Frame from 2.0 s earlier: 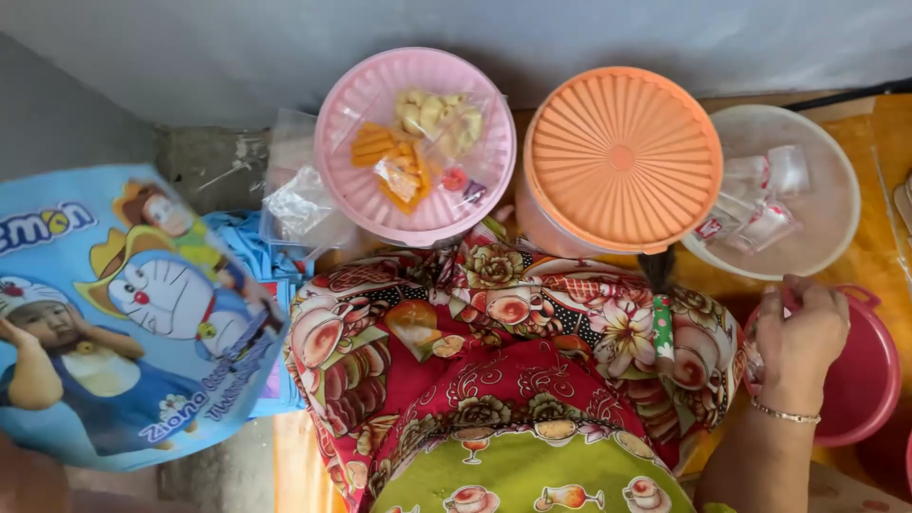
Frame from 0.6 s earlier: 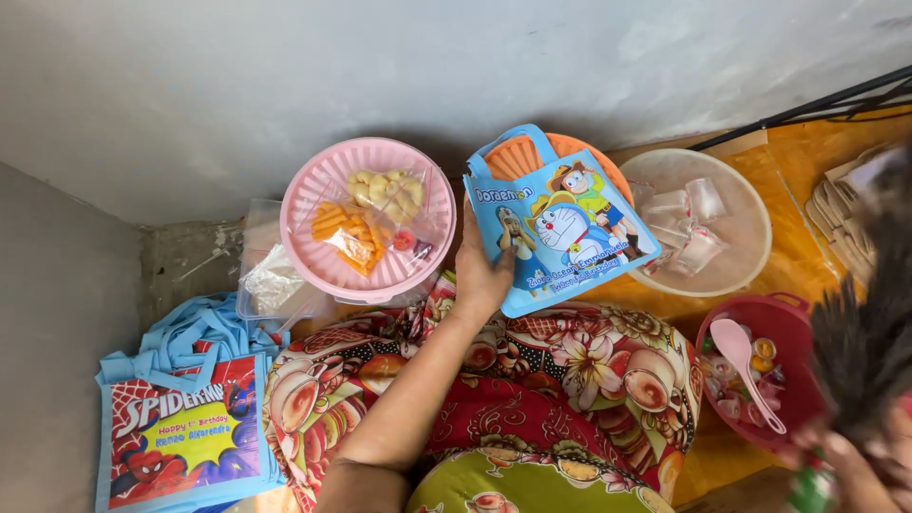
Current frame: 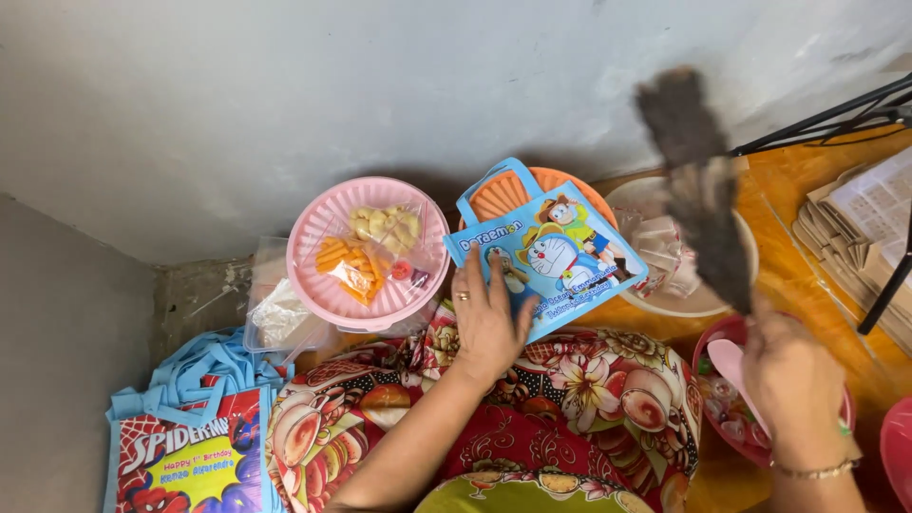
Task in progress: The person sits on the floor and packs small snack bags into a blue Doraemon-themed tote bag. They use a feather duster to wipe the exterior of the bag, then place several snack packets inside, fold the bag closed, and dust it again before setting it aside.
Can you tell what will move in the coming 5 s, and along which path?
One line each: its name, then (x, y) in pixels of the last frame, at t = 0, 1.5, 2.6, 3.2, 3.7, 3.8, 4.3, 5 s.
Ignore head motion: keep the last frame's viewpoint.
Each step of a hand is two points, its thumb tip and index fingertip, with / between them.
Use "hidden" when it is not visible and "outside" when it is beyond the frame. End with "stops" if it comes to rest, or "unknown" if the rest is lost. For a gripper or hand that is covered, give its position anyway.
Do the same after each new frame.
blue Doraemon tote bag: (546, 259) (549, 254) (557, 254) (517, 257) (571, 173) (586, 196) (567, 245) (556, 294)
feather duster: (701, 200) (748, 212) (681, 228) (618, 255) (771, 208) (791, 202) (628, 202) (607, 230)
left hand: (534, 302)/(500, 257) (576, 312)/(559, 274) (515, 257)/(519, 251) (558, 280)/(556, 262) (546, 251)/(554, 238) (531, 244)/(535, 236) (537, 233)/(531, 212) (562, 245)/(554, 205)
right hand: (754, 328)/(743, 292) (792, 325)/(795, 305) (729, 348)/(731, 355) (717, 357)/(720, 352) (781, 348)/(779, 345) (778, 348)/(768, 359) (661, 372)/(660, 357) (668, 388)/(661, 368)

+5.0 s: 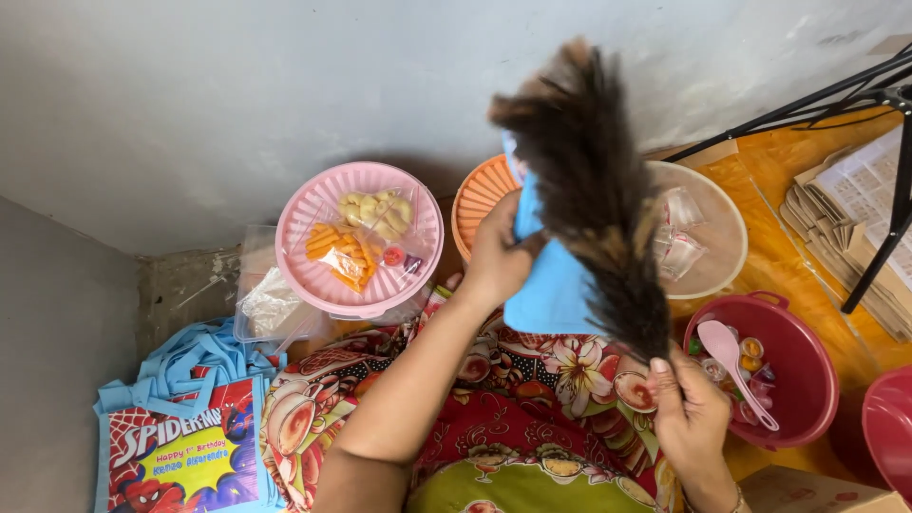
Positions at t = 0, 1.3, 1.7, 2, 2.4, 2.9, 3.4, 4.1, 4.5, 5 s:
blue Doraemon tote bag: (549, 278) (587, 209) (556, 202) (547, 230) (543, 236) (549, 242) (541, 236) (540, 250) stops
feather duster: (598, 214) (564, 230) (686, 212) (586, 275) (726, 240) (753, 278) (679, 225) (622, 251) (639, 257) (609, 260)
left hand: (554, 229)/(546, 189) (562, 275)/(527, 232) (571, 280)/(565, 272) (537, 301)/(523, 302) (563, 286)/(531, 299) (517, 239)/(511, 258) (561, 298)/(554, 283) (472, 197)/(485, 187) (508, 216)/(521, 226) (534, 312)/(542, 309)
right hand: (659, 369)/(652, 350) (641, 343)/(635, 306) (716, 354)/(724, 327) (693, 397)/(678, 363) (790, 372)/(792, 349) (812, 388)/(818, 371) (745, 325)/(738, 305) (686, 365)/(684, 343) (681, 371)/(684, 349) (721, 352)/(700, 330)

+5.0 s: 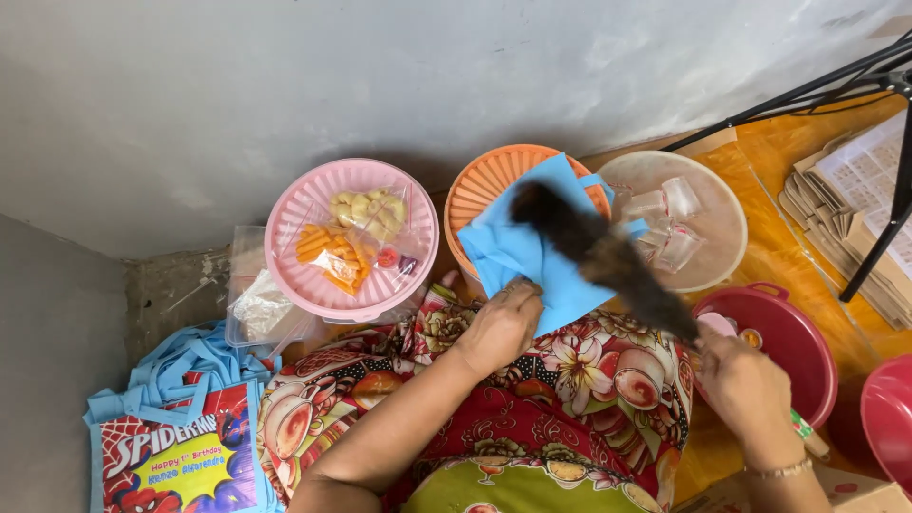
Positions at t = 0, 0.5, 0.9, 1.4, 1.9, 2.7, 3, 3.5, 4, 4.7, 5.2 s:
blue Doraemon tote bag: (539, 254) (533, 243) (543, 247) (579, 228) (582, 232) (546, 255) (547, 262) (552, 251) (556, 260) (541, 255) (552, 240)
feather duster: (606, 259) (608, 234) (707, 321) (510, 347) (530, 368) stops
packet of orange snack sticks: (333, 256) (333, 256) (333, 256) (333, 256) (333, 256) (333, 256) (333, 256) (333, 256) (333, 256) (333, 256) (314, 257)
left hand: (529, 311)/(538, 308) (547, 317)/(526, 288) (490, 194)/(488, 195) (513, 186)/(514, 196) (518, 199)/(527, 201) (521, 225)/(478, 186) (487, 232)/(526, 188) (503, 289)/(504, 204) (527, 301)/(489, 203) (550, 328)/(474, 219) (529, 285)/(483, 225)
right hand: (719, 348)/(698, 325) (698, 329)/(682, 307) (846, 436)/(830, 415) (581, 383)/(574, 374) (635, 219)/(642, 217) (585, 353)/(574, 364) (597, 357)/(588, 344) (620, 338)/(612, 314) (610, 329)/(597, 298) (622, 394)/(621, 363) (333, 283)/(331, 248)

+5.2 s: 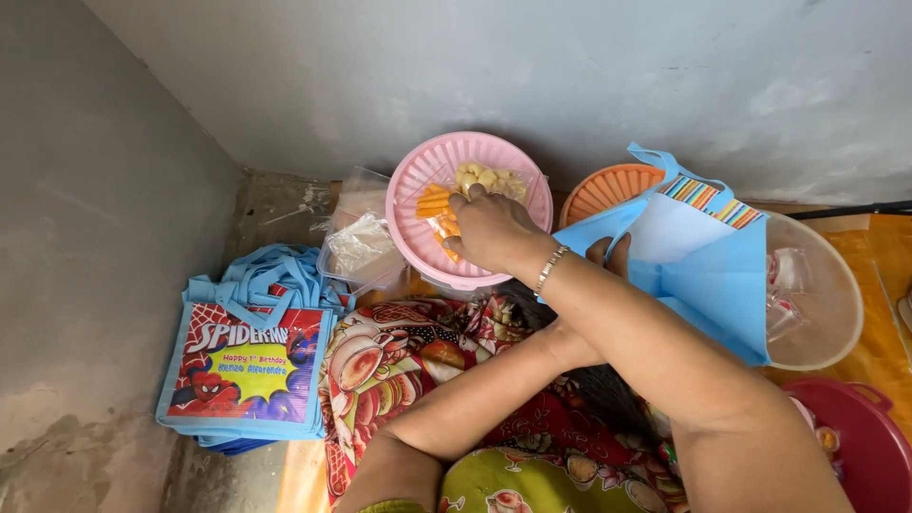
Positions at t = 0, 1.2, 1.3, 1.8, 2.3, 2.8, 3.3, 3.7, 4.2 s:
blue Doraemon tote bag: (684, 271) (681, 268) (643, 289) (660, 264) (648, 248) (692, 269) (702, 268) (676, 263) (708, 263)
packet of orange snack sticks: (439, 217) (514, 175) (590, 178) (646, 279) (682, 221) (649, 292) (702, 214) (670, 249) (693, 237)
left hand: (641, 307)/(614, 235) (626, 327)/(593, 213) (623, 331)/(599, 211) (619, 333)/(606, 207) (642, 289)/(648, 169) (625, 316)/(622, 221) (631, 345)/(648, 235) (599, 293)/(587, 188) (618, 294)/(601, 219)
right hand: (452, 246)/(457, 212) (517, 179)/(533, 139) (582, 190)/(610, 140) (635, 254)/(664, 257) (679, 208)/(711, 197) (643, 260)/(648, 258) (722, 190)/(730, 201) (662, 243)/(691, 232) (507, 190)/(507, 175)

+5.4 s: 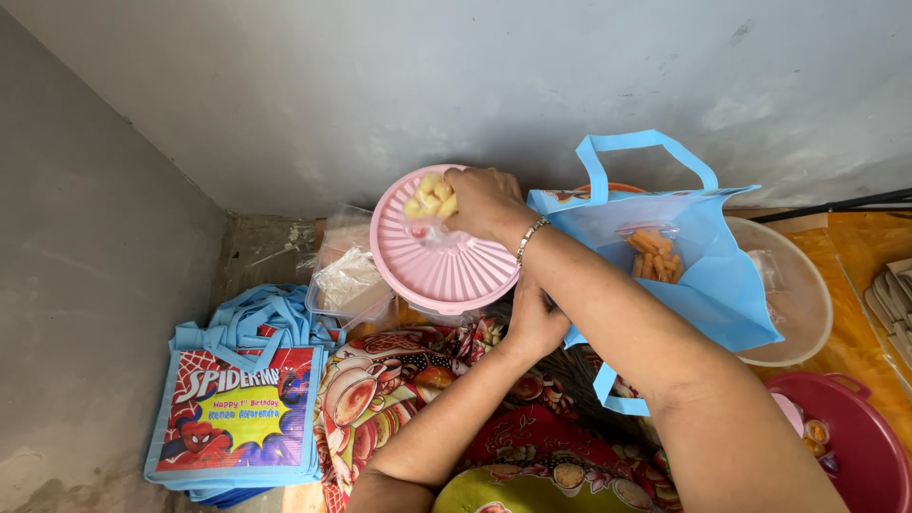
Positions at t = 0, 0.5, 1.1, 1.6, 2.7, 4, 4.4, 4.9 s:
blue Doraemon tote bag: (658, 268) (643, 292) (625, 249) (628, 252) (621, 255) (635, 245) (631, 261) (635, 259)
packet of pale snacks with candy: (433, 200) (554, 148) (600, 238) (593, 249) (606, 250) stops
left hand: (571, 294)/(567, 260) (574, 287)/(563, 239) (554, 286)/(577, 214) (556, 283)/(569, 216) (526, 267)/(532, 213) (555, 300)/(554, 248) (559, 316)/(548, 247) (563, 325)/(543, 243)
right hand: (448, 226)/(452, 189) (557, 211)/(564, 170) (577, 236)/(599, 235) (608, 262)/(619, 240) (569, 326)/(577, 320) (879, 450)/(886, 456) (746, 332)/(763, 312) (715, 297)/(729, 305)

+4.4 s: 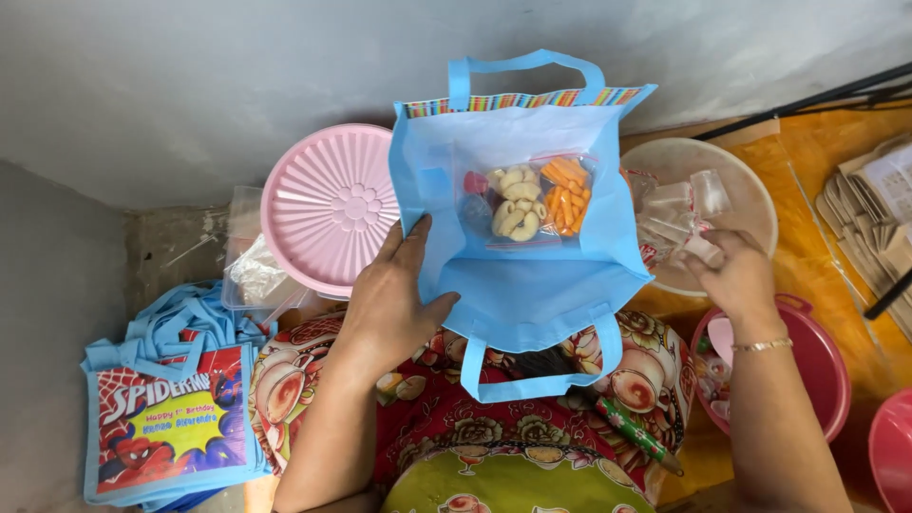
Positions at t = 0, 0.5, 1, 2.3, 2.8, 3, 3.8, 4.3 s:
blue Doraemon tote bag: (520, 221) (519, 221) (524, 209) (558, 171) (617, 166) (592, 174) (605, 189) (595, 205)
left hand: (447, 296)/(427, 218) (450, 306)/(419, 215) (458, 282)/(426, 196) (458, 223)/(455, 153) (500, 228)/(500, 146) (502, 229)/(510, 156) (506, 128)/(497, 98) (535, 162)/(523, 165)
right hand: (687, 261)/(704, 237) (655, 228)/(671, 234) unknown

